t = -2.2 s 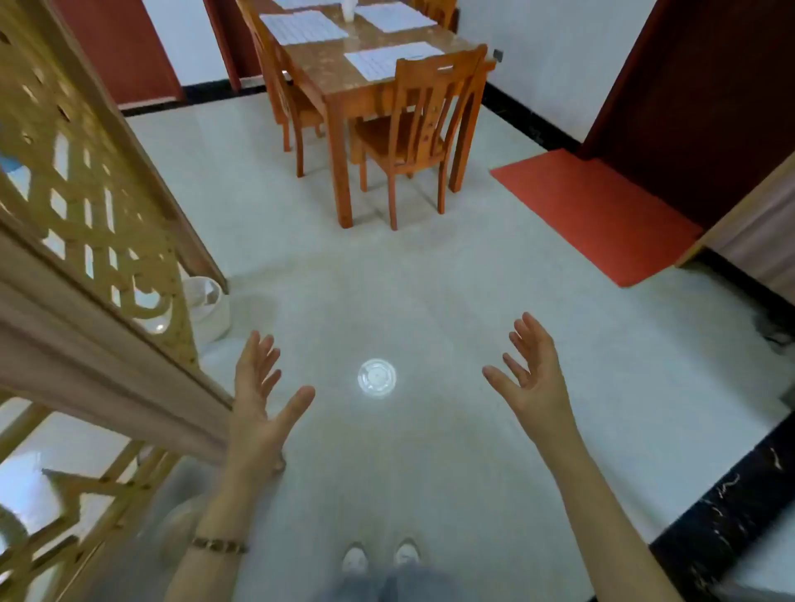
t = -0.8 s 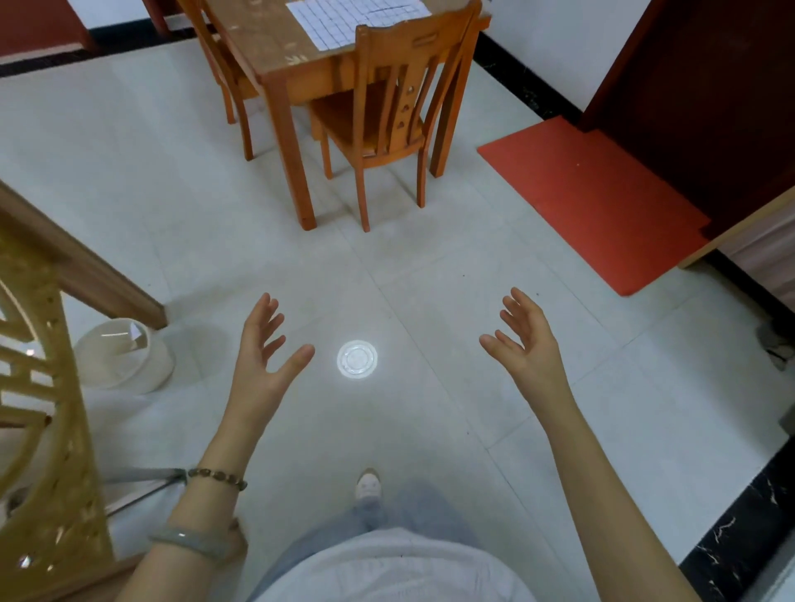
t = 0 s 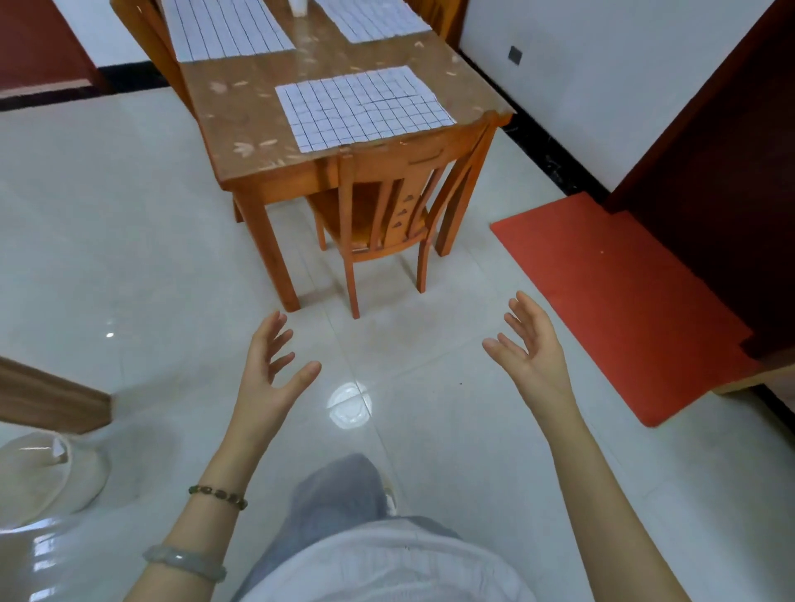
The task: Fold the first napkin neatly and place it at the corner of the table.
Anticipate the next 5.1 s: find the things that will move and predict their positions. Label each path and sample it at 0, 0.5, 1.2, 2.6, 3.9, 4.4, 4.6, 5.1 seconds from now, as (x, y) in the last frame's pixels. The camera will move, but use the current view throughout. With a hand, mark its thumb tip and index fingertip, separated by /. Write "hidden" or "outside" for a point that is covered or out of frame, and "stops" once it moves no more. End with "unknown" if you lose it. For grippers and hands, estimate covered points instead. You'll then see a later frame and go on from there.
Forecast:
white grid-patterned napkin: (363, 107) (363, 107) (363, 107) (364, 128) (358, 83) (365, 102) (366, 112) (369, 109)
left hand: (320, 361)/(282, 308) (351, 190)/(315, 154) (348, 83)/(316, 52) (294, 87)/(286, 82) (279, 68)/(274, 64) (299, 114)/(300, 109) (304, 129)/(302, 126) (326, 95)/(316, 110)
right hand: (484, 339)/(514, 292) (466, 192)/(487, 159) (435, 72)/(447, 41) (404, 65)/(396, 61) (416, 38)/(415, 34) (439, 86)/(429, 87) (436, 94)/(431, 100) (447, 96)/(429, 97)

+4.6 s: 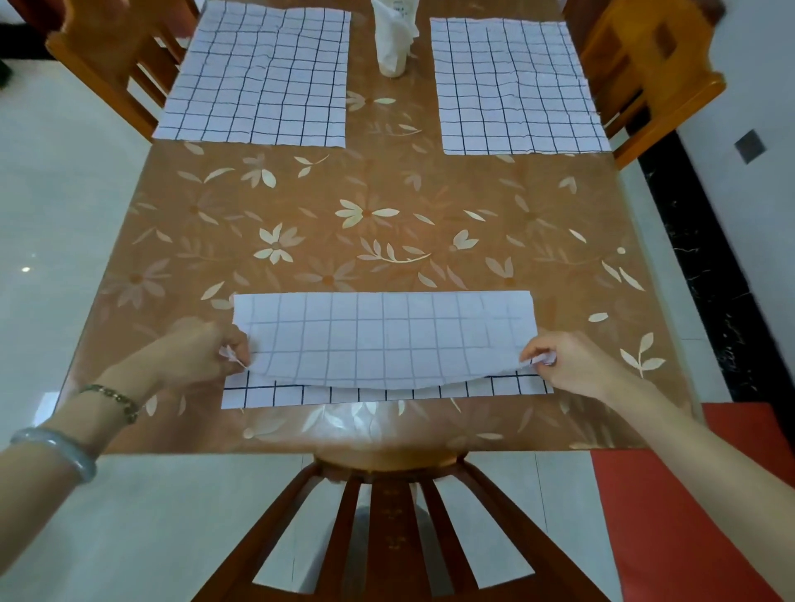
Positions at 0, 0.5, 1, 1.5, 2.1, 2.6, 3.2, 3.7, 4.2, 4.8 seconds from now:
left hand: (245, 368)/(248, 356) (282, 350)/(278, 340) (369, 336)/(357, 306) (274, 319)/(244, 288) (320, 345)/(301, 308) (330, 334)/(318, 297) (265, 343)/(242, 309) (264, 355)/(223, 339) (261, 342)/(258, 340) (259, 315)/(263, 314)
right hand: (542, 358)/(525, 366) (565, 365)/(529, 342) (379, 328)/(388, 297) (509, 316)/(527, 289) (446, 340)/(454, 307) (408, 326)/(416, 292) (493, 336)/(501, 309) (383, 357)/(383, 318) (394, 359)/(389, 313) (379, 367)/(384, 307)

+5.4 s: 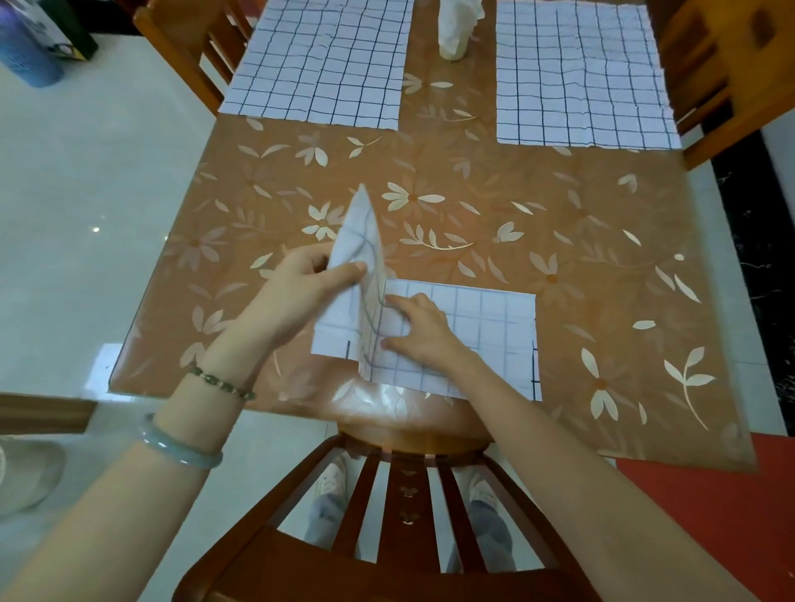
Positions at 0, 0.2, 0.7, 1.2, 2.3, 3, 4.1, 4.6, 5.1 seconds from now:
white grid-patterned napkin: (404, 325) (450, 338) (456, 341) stops
left hand: (366, 264)/(366, 276) (455, 288)/(438, 306) (535, 331)/(499, 302) (435, 328)/(413, 288) (411, 323)/(388, 281) (429, 334)/(404, 291) (400, 326)/(378, 288) (414, 340)/(380, 312) (399, 335)/(391, 300)
right hand: (381, 340)/(388, 295) (472, 314)/(469, 296) (522, 313)/(522, 340) (532, 325)/(528, 315) (508, 321)/(525, 301) (507, 326)/(526, 297) (508, 342)/(530, 310) (464, 340)/(468, 313) (457, 347)/(461, 308)

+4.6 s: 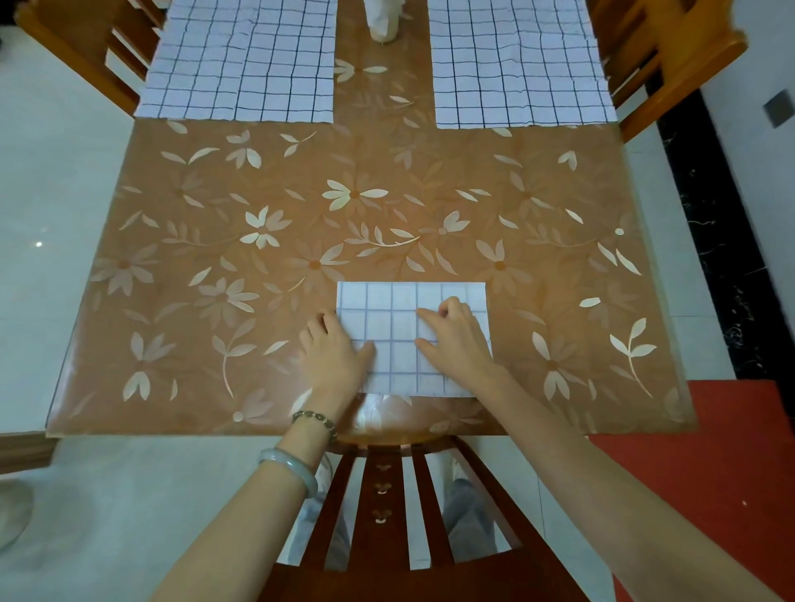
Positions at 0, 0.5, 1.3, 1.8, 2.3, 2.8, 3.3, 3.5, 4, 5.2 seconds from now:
white grid-patterned napkin: (412, 338) (409, 338) (377, 334) (408, 335) (412, 338) (411, 340) (411, 340) (411, 340) (411, 340) (414, 353)
left hand: (367, 342)/(331, 318) (351, 340)/(339, 305) (323, 361)/(314, 286) (407, 368)/(400, 293) (454, 374)/(431, 303) (435, 351)/(422, 297) (403, 339)/(384, 302) (408, 347)/(385, 301) (398, 381)/(386, 334) (408, 308)/(404, 302)
right hand: (417, 337)/(420, 309) (411, 345)/(412, 305) (368, 363)/(373, 295) (414, 322)/(417, 287) (458, 324)/(451, 304) (462, 321)/(455, 299) (408, 329)/(415, 302) (416, 326)/(427, 293) (400, 362)/(407, 322) (430, 335)/(454, 282)

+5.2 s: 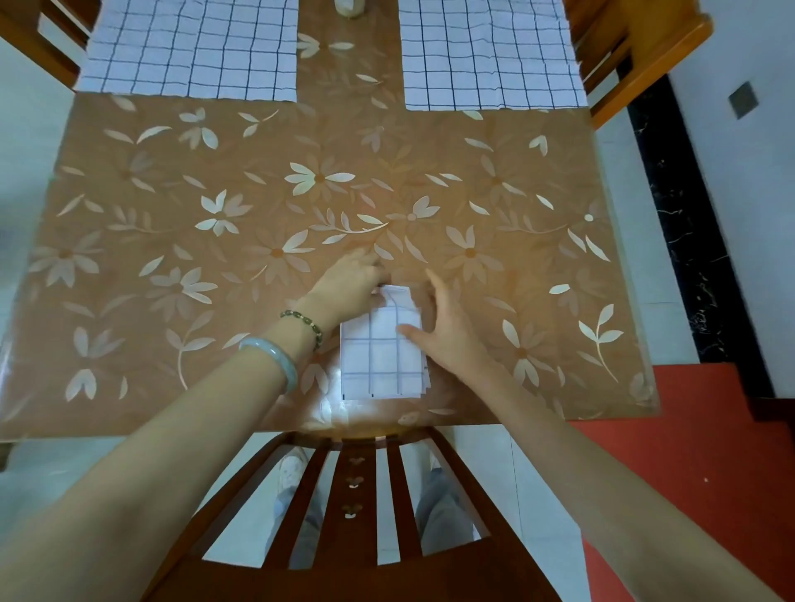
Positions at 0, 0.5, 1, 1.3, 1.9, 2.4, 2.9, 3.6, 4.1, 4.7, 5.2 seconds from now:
white grid-patterned napkin: (383, 344) (355, 344) (68, 486) outside outside outside outside outside (60, 93) (127, 140) (123, 138)
left hand: (377, 298)/(373, 291) (314, 317)/(302, 324) outside outside outside outside outside outside (23, 89)/(31, 98) (80, 139)/(63, 132) (94, 103)/(133, 106)
right hand: (398, 325)/(423, 270) (399, 354)/(396, 339) (146, 463)/(144, 442) outside outside outside outside outside (93, 102)/(103, 102) (179, 148)/(196, 150) (121, 141)/(164, 160)

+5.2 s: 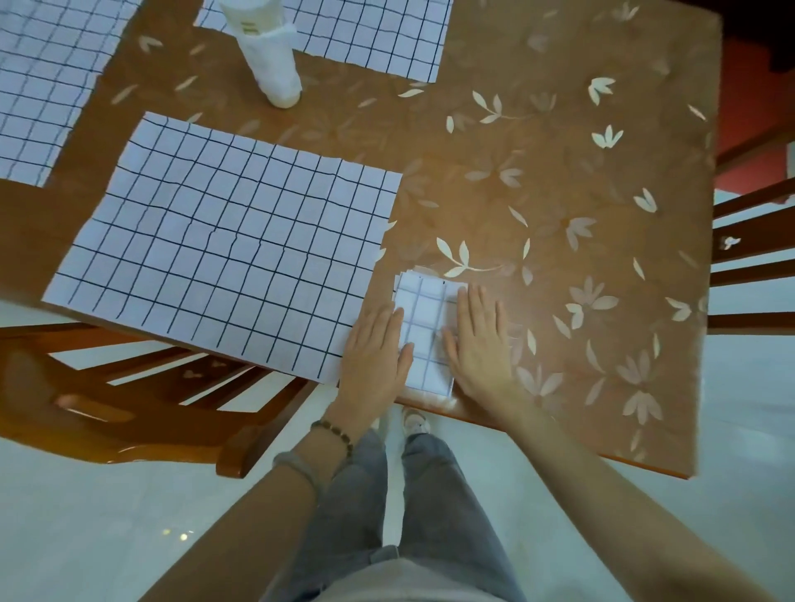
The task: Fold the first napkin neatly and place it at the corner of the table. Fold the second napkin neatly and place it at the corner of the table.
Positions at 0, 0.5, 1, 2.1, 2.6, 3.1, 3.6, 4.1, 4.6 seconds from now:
left hand: (408, 340)/(398, 315) (427, 353)/(397, 316) (493, 337)/(467, 221) outside outside outside outside outside outside
right hand: (448, 326)/(464, 298) (432, 341)/(458, 320) (544, 364)/(567, 295) outside outside outside outside outside outside

